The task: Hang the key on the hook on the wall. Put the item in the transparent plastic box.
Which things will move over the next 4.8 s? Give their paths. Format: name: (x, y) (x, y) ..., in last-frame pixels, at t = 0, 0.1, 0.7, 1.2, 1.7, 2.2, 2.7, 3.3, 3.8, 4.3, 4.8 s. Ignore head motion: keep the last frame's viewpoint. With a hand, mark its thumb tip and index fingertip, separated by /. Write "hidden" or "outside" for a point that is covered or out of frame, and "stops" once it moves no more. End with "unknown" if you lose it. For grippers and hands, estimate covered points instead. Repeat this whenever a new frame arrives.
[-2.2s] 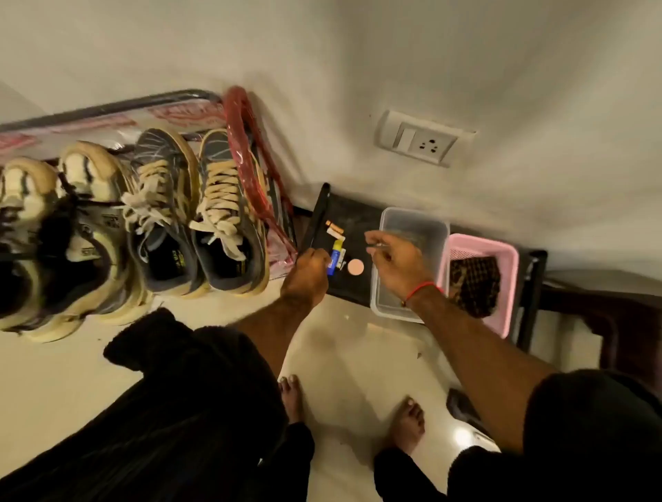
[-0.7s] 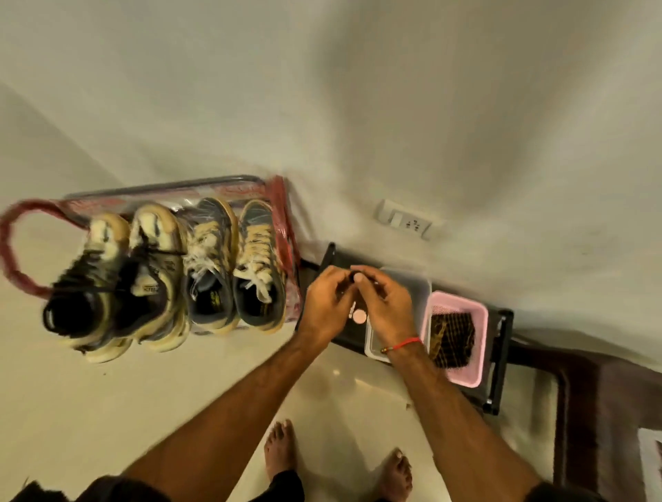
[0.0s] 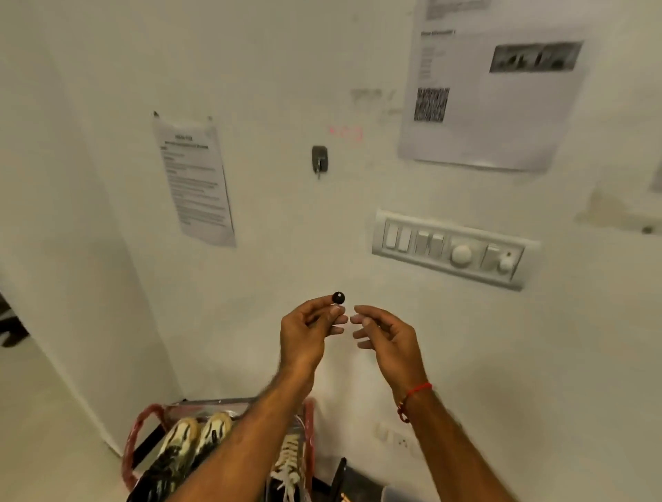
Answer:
key with black head: (338, 299) (335, 277) (313, 163) (313, 165) (314, 169) (316, 180) (316, 180) hidden hidden hidden hidden
left hand: (336, 310)/(336, 299) (332, 285)/(333, 279) (309, 171)/(311, 176) (307, 169)/(310, 172) (309, 172)/(311, 175) (319, 213)/(321, 218) (341, 303)/(345, 308) outside/(381, 482) outside outside outside
right hand: (367, 319)/(357, 308) (372, 304)/(361, 294) (365, 249)/(355, 241) (346, 241)/(335, 233) (343, 247)/(330, 239) (342, 252)/(331, 244) (367, 308)/(356, 298) (431, 485)/(422, 471) outside outside outside

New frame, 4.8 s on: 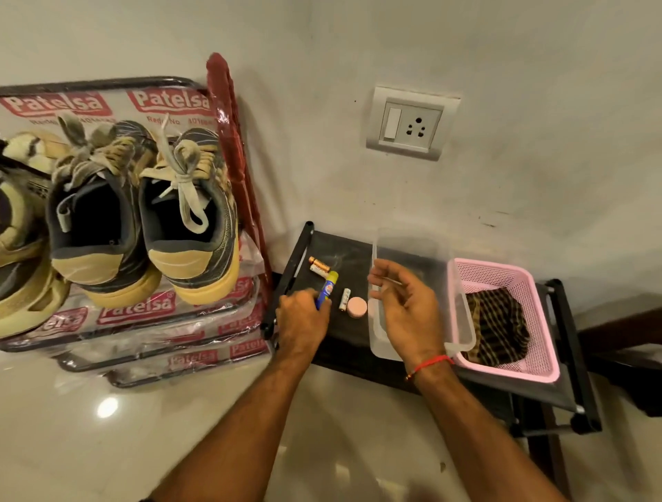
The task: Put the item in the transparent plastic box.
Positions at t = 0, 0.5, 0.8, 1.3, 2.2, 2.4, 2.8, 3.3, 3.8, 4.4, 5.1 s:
blue and yellow glue stick: (326, 289) (297, 276) (290, 263) (409, 277) (384, 310) stops
orange battery: (320, 264) (320, 264) (320, 264) (320, 264) (320, 264) (320, 264) (314, 261) (325, 240) (405, 292) (411, 302) (390, 278)
white battery: (319, 271) (319, 271) (319, 271) (319, 271) (319, 271) (319, 271) (319, 271) (319, 285) (353, 261) (404, 292) (400, 318)
left hand: (327, 299)/(318, 298) (300, 288)/(295, 284) (297, 274)/(293, 273) (409, 283)/(396, 270) (301, 275)/(313, 270) (302, 286)/(307, 278) (290, 280)/(293, 272) (314, 300)/(324, 275) (358, 250)/(352, 247) (399, 270)/(392, 267) (369, 312)/(370, 295)
right hand: (388, 287)/(376, 262) (333, 318)/(346, 285) (322, 295)/(323, 276) (413, 302)/(410, 286) (412, 269)/(401, 259) (351, 240)/(341, 235) (318, 267)/(327, 256) (333, 247)/(340, 253) (407, 288)/(413, 285) (407, 269)/(399, 276) (411, 297)/(412, 285)

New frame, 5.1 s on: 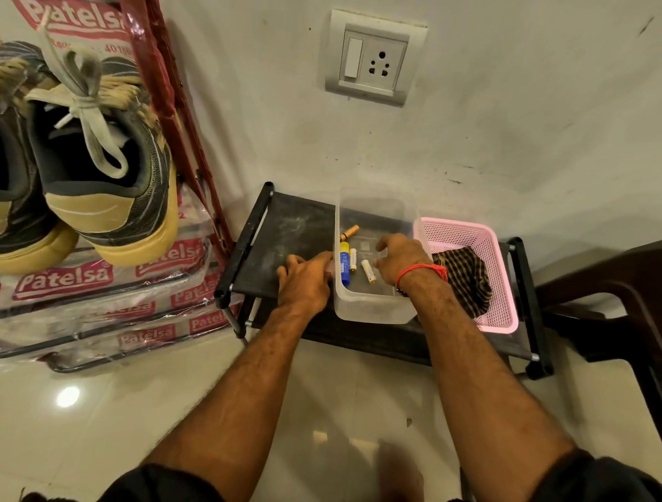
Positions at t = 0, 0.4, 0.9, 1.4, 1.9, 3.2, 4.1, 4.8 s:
small round pink jar: hidden (290, 233) (383, 237) (386, 261) (374, 259) stops
brown and black checked rag: (463, 279) (463, 279) (463, 279) (463, 279) (463, 279) (463, 279) (456, 278) (441, 312)
left hand: (333, 276)/(334, 258) (306, 233)/(287, 219) (347, 224)/(337, 200) (342, 228)/(336, 210) (330, 256)/(328, 249) (416, 365)/(414, 312) (402, 326)/(408, 312) (373, 291)/(396, 293)
right hand: (376, 258)/(378, 246) (364, 218)/(366, 214) (378, 238)/(381, 225) (394, 244)/(388, 226) (407, 256)/(410, 248) (526, 309)/(511, 292) (427, 279)/(432, 285) (506, 257)/(445, 239)

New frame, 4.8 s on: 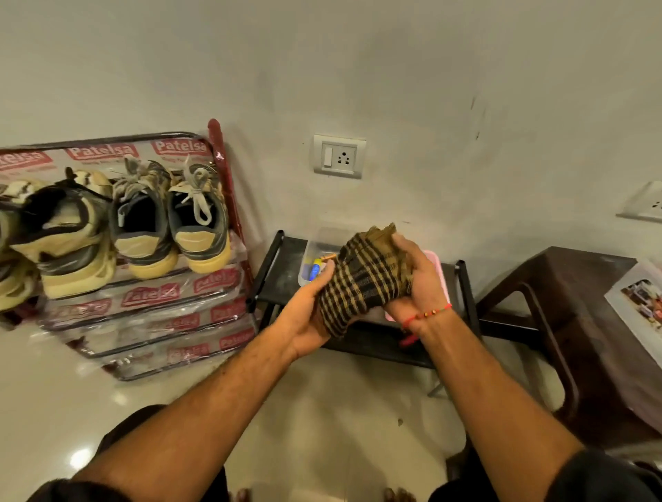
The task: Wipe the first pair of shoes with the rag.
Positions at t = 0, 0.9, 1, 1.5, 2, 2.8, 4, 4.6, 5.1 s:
brown and black checked rag: (366, 277) (271, 370) (275, 361) (307, 312) (307, 309) (310, 314) (312, 314) (327, 299) (355, 302)
grey sneaker with yellow sole and white laces: (199, 217) (199, 217) (199, 217) (199, 217) (203, 215) (187, 216) (191, 217) (208, 207) (291, 352)
grey sneaker with yellow sole and white laces: (143, 219) (143, 219) (143, 219) (143, 219) (142, 208) (142, 275) (137, 230) stops
left hand: (331, 267)/(348, 275) (287, 318)/(293, 287) (283, 307)/(286, 281) (232, 282)/(239, 279) (208, 222)/(198, 234) (165, 188)/(171, 202) (193, 246)/(190, 225) (221, 229)/(210, 199) (274, 298)/(292, 324)
right hand: (382, 244)/(363, 242) (279, 346)/(272, 339) (287, 329)/(278, 319) (323, 293)/(312, 262) (341, 268)/(312, 270) (322, 291)/(311, 281) (320, 292)/(312, 282) (342, 276)/(336, 266) (362, 280)/(360, 263)

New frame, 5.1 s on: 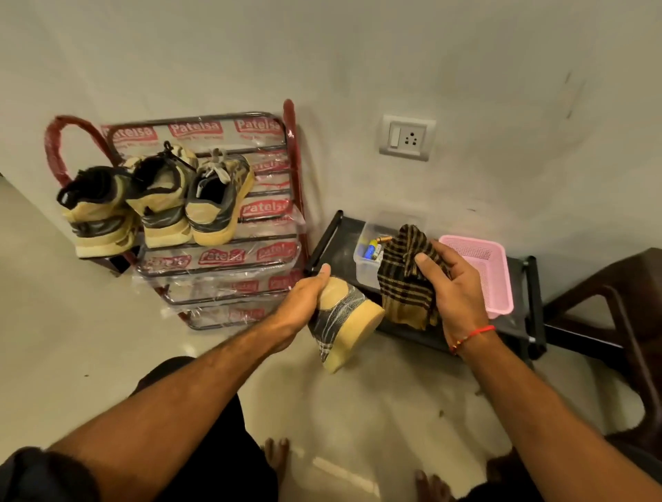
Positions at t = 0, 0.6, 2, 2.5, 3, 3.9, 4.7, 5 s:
brown and black checked rag: (409, 277) (372, 281) (376, 272) (407, 299) (379, 275) (372, 309) (366, 305) (367, 306)
grey sneaker with yellow sole and white laces: (341, 319) (349, 301) (361, 320) (349, 321) (352, 316) (344, 315) (336, 295) (337, 294)
left hand: (331, 265)/(345, 292) (345, 257)/(348, 291) (356, 277)/(365, 295) (355, 273)/(363, 290) (349, 267)/(353, 287) (346, 261)/(353, 285) (350, 262)/(344, 276) (352, 261)/(339, 275)
right hand: (418, 256)/(418, 239) (375, 288)/(363, 280) (374, 282)/(375, 273) (350, 307)/(351, 300) (371, 284)/(370, 275) (363, 297)/(357, 286) (360, 291)/(356, 273) (352, 297)/(347, 282)

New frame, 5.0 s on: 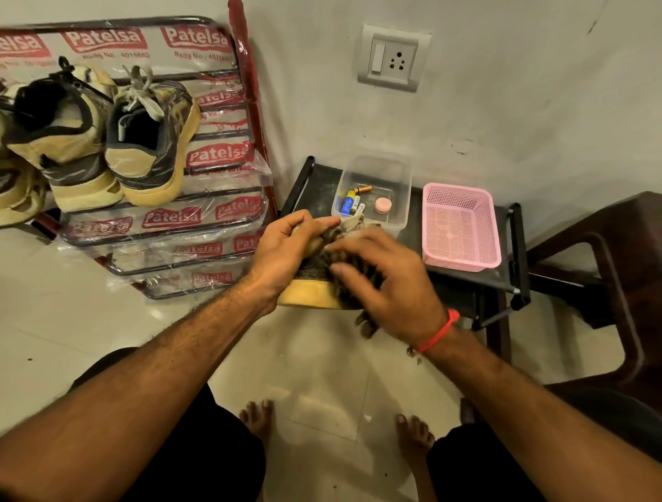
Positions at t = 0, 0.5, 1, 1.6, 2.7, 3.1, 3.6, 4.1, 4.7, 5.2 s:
brown and black checked rag: (357, 277) (335, 301) (362, 270) (376, 247) (394, 250) (404, 286) (424, 279) (421, 278) (408, 235) (375, 256)
grey sneaker with yellow sole and white laces: (321, 267) (328, 264) (324, 256) (323, 251) (337, 266) (338, 288) (367, 265) (373, 262) (359, 250) (379, 238)
left hand: (335, 222)/(320, 240) (321, 221)/(317, 239) (306, 218)/(305, 231) (293, 212)/(304, 217) (299, 224)/(326, 224) (320, 245)/(317, 259) (366, 275)/(333, 222) (363, 280)/(340, 253) (339, 238)/(331, 244) (336, 231)/(327, 239)
right hand: (338, 267)/(331, 249) (332, 261)/(326, 248) (341, 267)/(337, 252) (366, 248)/(361, 235) (376, 244)/(372, 219) (366, 284)/(357, 263) (391, 255)/(392, 241) (389, 255)/(392, 243) (375, 230)/(382, 201) (365, 244)/(355, 231)

